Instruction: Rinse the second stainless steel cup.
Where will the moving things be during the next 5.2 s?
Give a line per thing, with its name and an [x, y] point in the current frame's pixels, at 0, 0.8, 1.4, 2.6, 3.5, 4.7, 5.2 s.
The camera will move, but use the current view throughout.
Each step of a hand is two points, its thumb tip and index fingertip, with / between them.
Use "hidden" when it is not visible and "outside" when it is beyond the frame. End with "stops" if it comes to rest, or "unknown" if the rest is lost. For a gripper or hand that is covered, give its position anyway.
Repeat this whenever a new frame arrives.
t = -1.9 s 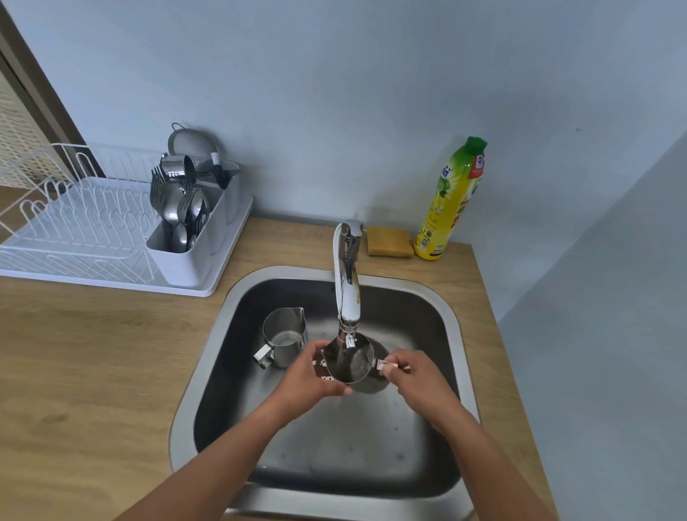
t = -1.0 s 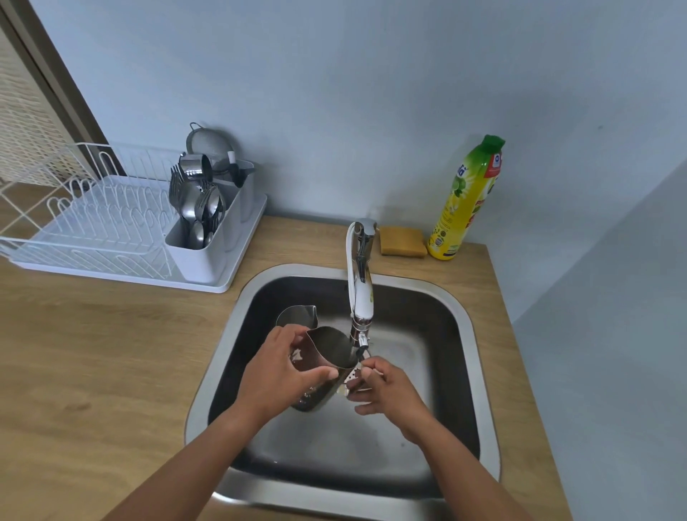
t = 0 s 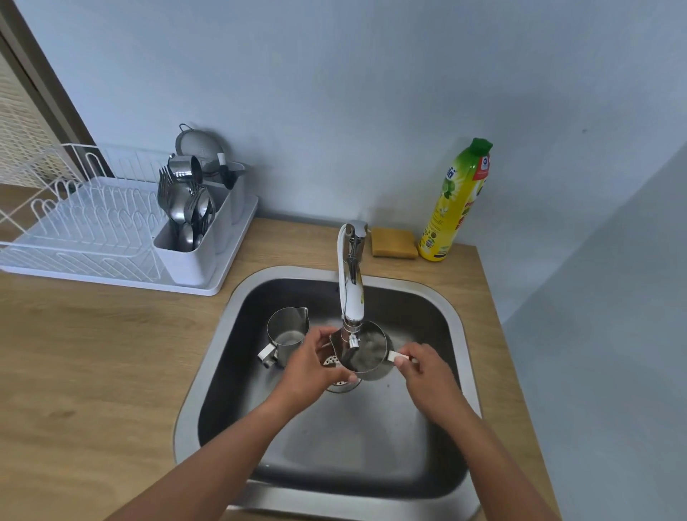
large stainless steel cup: [364, 350] [330, 392] [340, 373] [330, 396] [329, 397] [343, 344] [314, 364]
left hand: [351, 384]/[338, 340] [330, 381]/[306, 359] [339, 392]/[317, 358] [335, 358]/[322, 360] [327, 351]/[323, 378] [341, 373]/[328, 325] [335, 363]/[310, 320]
right hand: [397, 356]/[394, 361] [367, 365]/[363, 372] [378, 361]/[375, 368] [371, 376]/[368, 393] [372, 381]/[362, 404] [378, 365]/[371, 364] [360, 368]/[348, 371]

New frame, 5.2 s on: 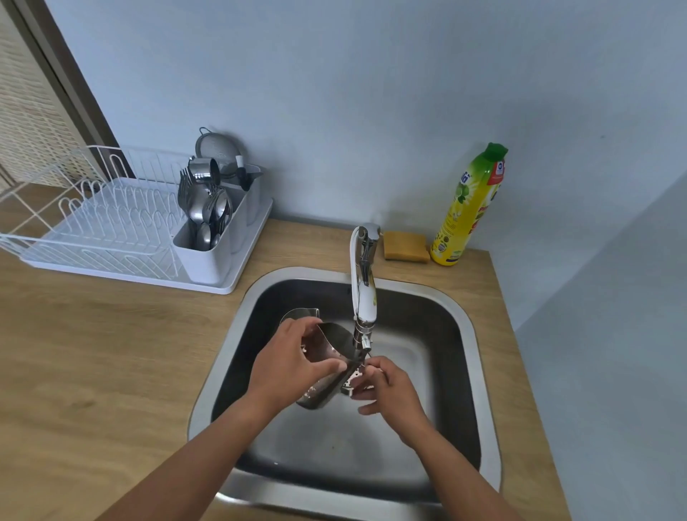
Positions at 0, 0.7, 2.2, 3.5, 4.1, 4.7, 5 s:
large stainless steel cup: [326, 364] [386, 391] [352, 380] [356, 403] [362, 406] [376, 374] [363, 346]
left hand: [347, 364]/[323, 320] [375, 376]/[356, 363] [355, 379]/[331, 347] [357, 362]/[339, 373] [355, 362]/[339, 382] [363, 400]/[356, 359] [358, 371]/[348, 322]
right hand: [372, 370]/[359, 373] [410, 348]/[412, 365] [394, 360]/[387, 369] [396, 369]/[388, 381] [395, 365]/[392, 384] [404, 361]/[399, 364] [398, 349]/[394, 347]

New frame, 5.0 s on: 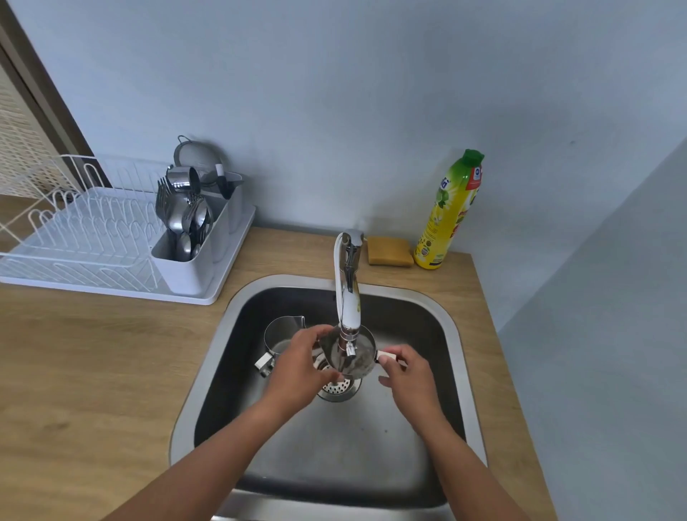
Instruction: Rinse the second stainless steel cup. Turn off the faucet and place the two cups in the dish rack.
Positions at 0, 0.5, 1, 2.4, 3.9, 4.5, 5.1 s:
large stainless steel cup: [348, 352] [326, 390] [336, 396] [333, 397] [323, 414] [350, 404] [373, 394]
small stainless steel cup: [283, 337] [283, 337] [283, 337] [283, 337] [283, 337] [273, 348] [276, 374]
left hand: [343, 379]/[332, 329] [338, 368]/[320, 339] [338, 389]/[322, 352] [335, 374]/[336, 391] [334, 413]/[313, 400] [274, 369]/[255, 356] [283, 367]/[279, 378]
right hand: [383, 354]/[379, 353] [367, 370]/[360, 378] [373, 377]/[368, 383] [340, 251]/[345, 238] [369, 364]/[363, 380] [383, 402]/[379, 411] [379, 400]/[374, 423]

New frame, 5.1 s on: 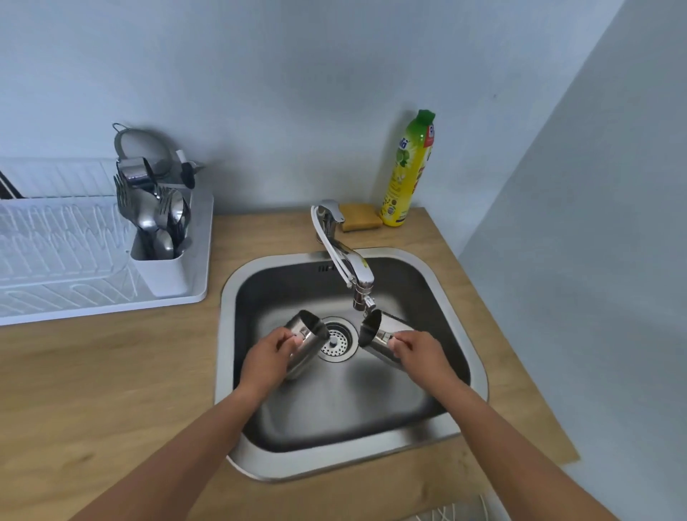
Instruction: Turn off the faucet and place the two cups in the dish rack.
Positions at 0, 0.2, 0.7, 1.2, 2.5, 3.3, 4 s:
large stainless steel cup: [388, 337] [395, 330] [388, 338] [394, 347] [276, 347] [30, 194] [49, 227]
small stainless steel cup: [302, 342] [302, 346] [311, 337] [313, 344] [153, 324] outside outside
left hand: [297, 338]/[296, 349] [311, 351]/[308, 355] [307, 376]/[313, 372] [309, 385]/[317, 376] [137, 343]/[139, 348] outside outside
right hand: [392, 342]/[395, 359] [385, 348]/[387, 350] [398, 375]/[387, 365] [410, 389]/[398, 377] [320, 334]/[298, 351] [42, 243]/[36, 242] [66, 263]/[66, 266]

